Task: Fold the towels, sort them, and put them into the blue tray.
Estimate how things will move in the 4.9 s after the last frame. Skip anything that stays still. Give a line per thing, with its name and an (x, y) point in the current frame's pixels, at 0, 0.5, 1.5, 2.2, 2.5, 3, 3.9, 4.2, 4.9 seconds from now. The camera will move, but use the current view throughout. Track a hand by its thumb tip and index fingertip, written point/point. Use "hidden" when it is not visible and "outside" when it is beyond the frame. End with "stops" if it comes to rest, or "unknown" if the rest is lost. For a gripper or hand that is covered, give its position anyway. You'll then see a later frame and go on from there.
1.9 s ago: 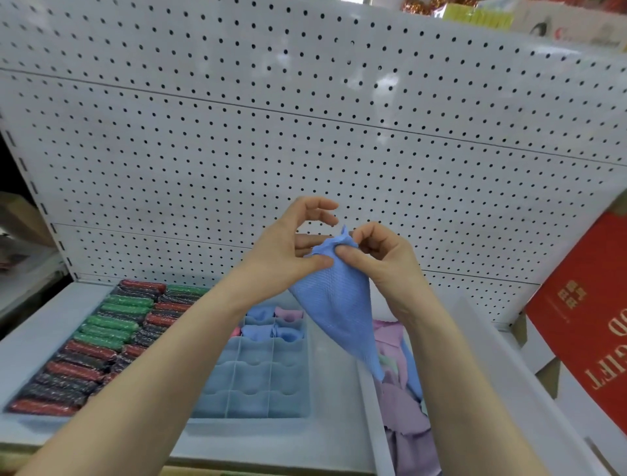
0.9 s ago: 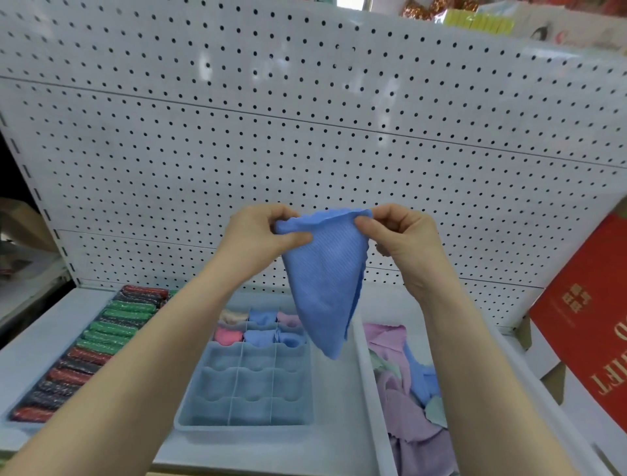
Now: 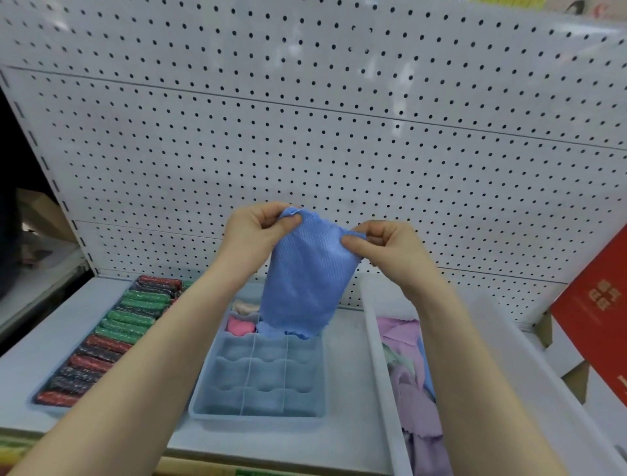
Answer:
blue towel: (306, 275) (316, 285) (304, 290) (320, 298) (309, 282) (261, 316) (201, 335) (207, 329) (203, 345)
left hand: (297, 215)/(307, 212) (302, 224)/(303, 242) (295, 221)/(301, 211) (300, 274)/(316, 270) (288, 245)/(301, 228) (279, 305)/(282, 293) (232, 332)/(245, 322) (246, 348)/(243, 320) (227, 356)/(234, 349)
right hand: (344, 240)/(345, 246) (357, 230)/(358, 237) (321, 286)/(314, 279) (347, 275)/(334, 268) (329, 277)/(323, 270) (291, 343)/(284, 306) (250, 350)/(257, 339) (250, 354)/(261, 346) (252, 344)/(249, 349)

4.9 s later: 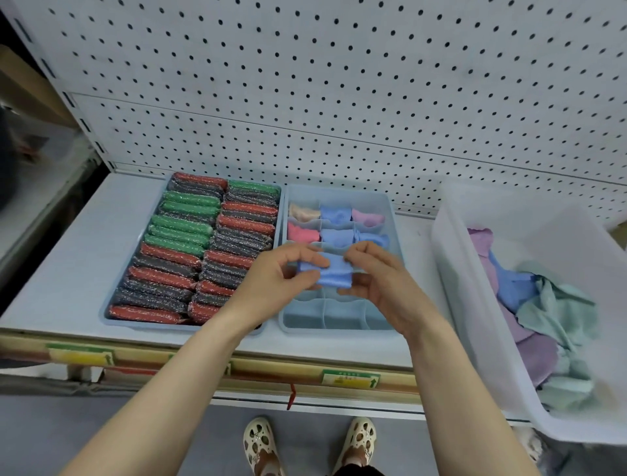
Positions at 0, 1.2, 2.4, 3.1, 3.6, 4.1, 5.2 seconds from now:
blue towel: (328, 271) (293, 253) (358, 271) stops
pink towel: (482, 252) (482, 252) (542, 184) (594, 228) (593, 193) (571, 219) (478, 186)
pale green towel: hidden hidden (520, 225) (506, 326) stops
left hand: (315, 272)/(326, 266) (280, 264)/(282, 239) (532, 194)/(488, 191) (587, 176)/(589, 169) (588, 121)/(591, 118) outside/(590, 116) (519, 78)/(537, 95)
right hand: (344, 260)/(342, 265) (306, 255)/(306, 252) (596, 204)/(617, 202) outside outside outside/(603, 120) (560, 134)/(572, 110)

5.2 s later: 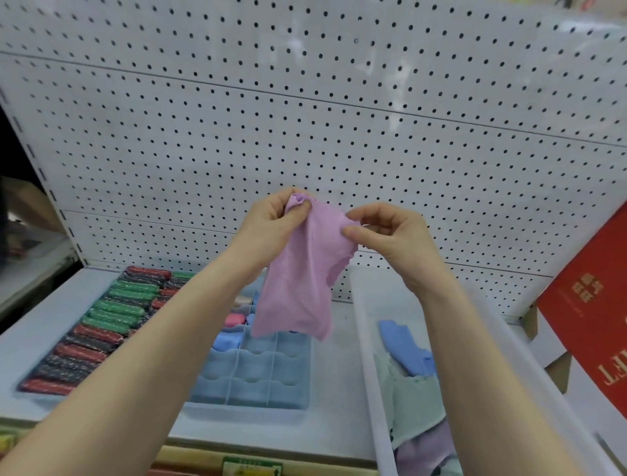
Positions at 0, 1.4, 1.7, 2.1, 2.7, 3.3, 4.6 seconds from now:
pink towel: (304, 267) (323, 265) (313, 274) (309, 263) (314, 276) (311, 268) (306, 247)
left hand: (308, 202)/(318, 211) (291, 219)/(293, 217) (304, 215)/(311, 212) (303, 223)/(311, 203) (306, 264)/(306, 267) (288, 240)/(311, 237) (303, 267)/(297, 242)
right hand: (345, 233)/(349, 219) (348, 221)/(354, 221) (337, 211)/(337, 212) (336, 211)/(324, 203) (316, 263)/(314, 260) (331, 243)/(323, 231) (312, 256)/(314, 241)

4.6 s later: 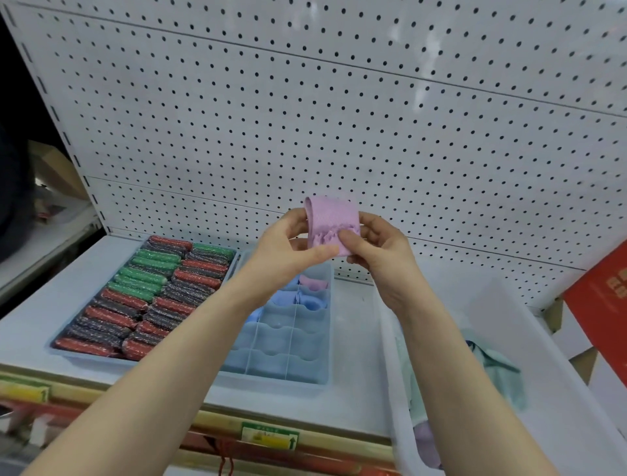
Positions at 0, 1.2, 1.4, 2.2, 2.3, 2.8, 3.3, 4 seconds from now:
pink towel: (332, 225) (281, 315) stops
blue towel: (407, 325) (407, 325) (407, 325) (407, 325) (407, 325) (416, 275) (415, 267) (338, 240)
left hand: (333, 244)/(327, 218) (242, 313)/(255, 298) (239, 324)/(251, 308) (267, 291)/(273, 287) (288, 286)/(295, 279) (385, 262)/(368, 244) (401, 240)/(396, 246) (327, 206)/(342, 201)
right hand: (341, 233)/(343, 218) (289, 316)/(285, 310) (282, 320)/(283, 313) (384, 276)/(376, 273) (431, 299)/(428, 292) (430, 272)/(419, 266) (418, 228)/(410, 230) (374, 216)/(376, 196)

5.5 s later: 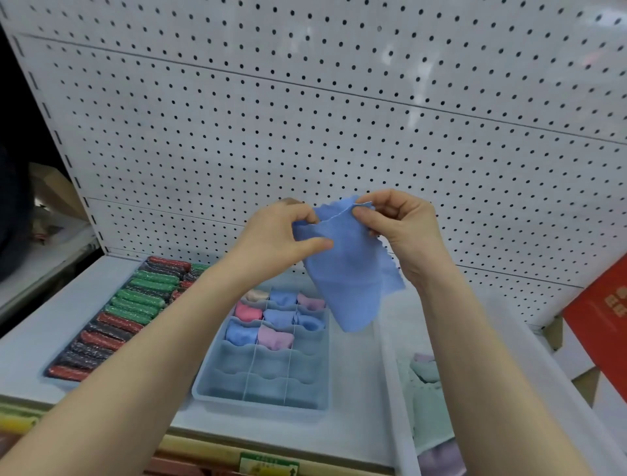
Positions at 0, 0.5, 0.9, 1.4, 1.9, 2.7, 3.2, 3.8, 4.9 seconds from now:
blue towel: (348, 263) (303, 260) (307, 252) (310, 263) (316, 275) (311, 274) (304, 262) (321, 264) (297, 261)
left hand: (331, 239)/(318, 235) (308, 200)/(309, 199) (295, 200)/(302, 185) (294, 216)/(296, 213) (292, 230)/(299, 224) (326, 216)/(332, 220) (303, 209)/(309, 202) (302, 261)/(308, 249) (299, 268)/(296, 253)
right hand: (355, 212)/(357, 205) (351, 228)/(358, 233) (353, 217)/(357, 198) (343, 228)/(348, 228) (348, 234)/(347, 221) (329, 205)/(323, 216) (312, 269)/(311, 268) (334, 261)/(324, 253) (317, 279)/(314, 270)

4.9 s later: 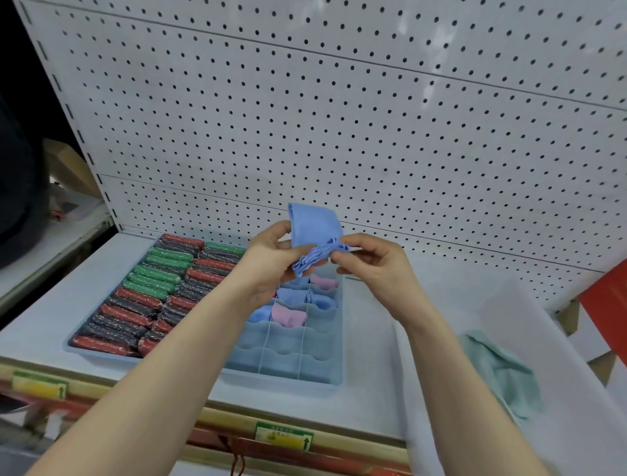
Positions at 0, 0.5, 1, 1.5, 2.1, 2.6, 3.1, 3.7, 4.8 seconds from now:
blue towel: (315, 238) (313, 254) (289, 294) (320, 300) (310, 319) (321, 322) stops
pale green towel: (443, 386) (443, 386) (443, 386) (443, 386) (443, 386) (443, 386) (453, 380) (471, 287) (393, 263)
left hand: (316, 246)/(313, 231) (311, 265)/(302, 242) (276, 280)/(285, 277) (289, 309)/(293, 291) (282, 315)/(296, 303) (284, 314)/(297, 307) (377, 306)/(385, 294) (436, 236)/(421, 237) (374, 253)/(377, 228)
right hand: (335, 257)/(331, 248) (330, 263)/(344, 251) (309, 301)/(296, 290) (333, 304)/(330, 297) (327, 334)/(324, 324) (340, 303)/(332, 298) (426, 338)/(427, 338) (484, 209)/(486, 212) (386, 224)/(382, 212)

